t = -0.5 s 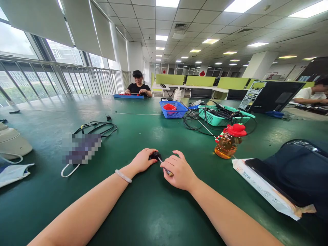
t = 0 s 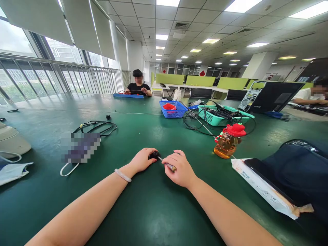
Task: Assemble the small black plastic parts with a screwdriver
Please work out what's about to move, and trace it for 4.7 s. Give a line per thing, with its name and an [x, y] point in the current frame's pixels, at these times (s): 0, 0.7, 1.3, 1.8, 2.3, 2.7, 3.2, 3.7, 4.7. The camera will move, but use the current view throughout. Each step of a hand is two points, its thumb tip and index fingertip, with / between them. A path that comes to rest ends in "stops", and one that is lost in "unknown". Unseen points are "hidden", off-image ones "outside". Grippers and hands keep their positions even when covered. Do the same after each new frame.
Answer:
slim silver screwdriver: [168, 164] [173, 154] [174, 153] [175, 154] [174, 154] [174, 155] [173, 155] [172, 156] [168, 161]
black plastic housing: [154, 156] [155, 156] [154, 156] [156, 158] stops
left hand: [155, 160]/[158, 152] [155, 159]/[158, 153] [155, 159]/[158, 153] [158, 161]/[160, 156] stops
right hand: [167, 164]/[163, 165] [172, 152]/[171, 153] [174, 149]/[173, 151] [175, 149]/[174, 151] [173, 150]/[172, 152] [174, 151]/[172, 152] [175, 150]/[174, 152] [174, 151]/[172, 154] [164, 160]/[163, 166]

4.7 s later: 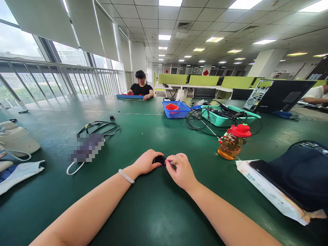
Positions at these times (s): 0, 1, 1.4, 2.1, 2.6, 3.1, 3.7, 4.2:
slim silver screwdriver: [171, 162] [177, 156] [166, 166] [174, 158] [174, 157] [190, 159] [187, 160] [186, 157]
black plastic housing: [159, 160] [160, 161] [159, 161] [161, 162] [161, 161] [161, 160] [161, 161] [163, 171]
left hand: [161, 165]/[164, 156] [160, 165]/[163, 156] [161, 166]/[164, 157] [162, 168]/[164, 158] [162, 165]/[165, 156] [154, 153]/[158, 150] [157, 165]/[167, 154] [171, 180]/[174, 168]
right hand: [167, 161]/[166, 166] [175, 153]/[172, 158] [163, 165]/[163, 169] [173, 156]/[171, 160] [172, 155]/[169, 160] [188, 146]/[190, 156] [184, 147]/[186, 157] [187, 146]/[187, 154]

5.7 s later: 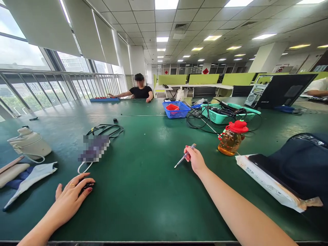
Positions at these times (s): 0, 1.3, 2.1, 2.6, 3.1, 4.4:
black plastic housing: [85, 187] hidden hidden [71, 189] [71, 182] [82, 181]
black plastic insert with metal contacts: [90, 184] [83, 183] [83, 186] [83, 186] [83, 186] hidden
left hand: [88, 184]/[93, 182] [79, 179]/[83, 174] [75, 180]/[79, 175] [76, 184]/[78, 180] [77, 182]/[75, 171] [85, 183]/[89, 176]

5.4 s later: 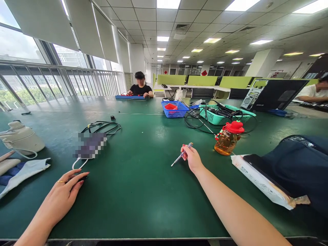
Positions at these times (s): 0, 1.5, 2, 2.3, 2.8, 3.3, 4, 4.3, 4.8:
slim silver screwdriver: [181, 155] [182, 155] [182, 155] [182, 155] [181, 155] [179, 149] [170, 158] [168, 161] [167, 163]
black plastic housing: [78, 179] [76, 181] [75, 182] [75, 183] [88, 173] [161, 150] stops
left hand: [81, 180]/[88, 173] [77, 180]/[82, 171] [77, 179]/[81, 171] [80, 178]/[81, 171] [90, 174]/[93, 166] [161, 152]/[165, 150] [161, 153]/[161, 146] stops
right hand: [182, 144]/[182, 152] [182, 144]/[182, 152] [182, 144]/[182, 152] [182, 144]/[182, 152] [183, 144]/[181, 151] [177, 146]/[176, 147] [168, 158]/[165, 159] [166, 162]/[164, 163] [165, 162]/[164, 164]

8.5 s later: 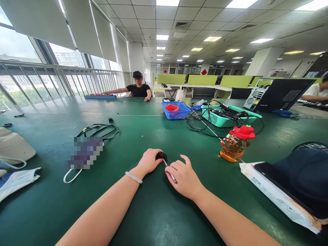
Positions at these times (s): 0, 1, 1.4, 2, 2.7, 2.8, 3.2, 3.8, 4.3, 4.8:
left hand: [162, 159]/[163, 153] [162, 159]/[163, 153] [162, 159]/[163, 153] [161, 159]/[163, 153] [161, 159]/[162, 152] [161, 159]/[163, 152] [162, 159]/[163, 153] [161, 158]/[163, 148] [188, 204]/[198, 176] [161, 154]/[164, 148]
right hand: [169, 172]/[167, 174] [169, 171]/[168, 174] [169, 171]/[168, 174] [169, 171]/[168, 173] [169, 171]/[168, 173] [169, 171]/[168, 173] [169, 171]/[168, 174] [168, 172]/[167, 175] [167, 179]/[161, 167] [168, 173]/[168, 175]

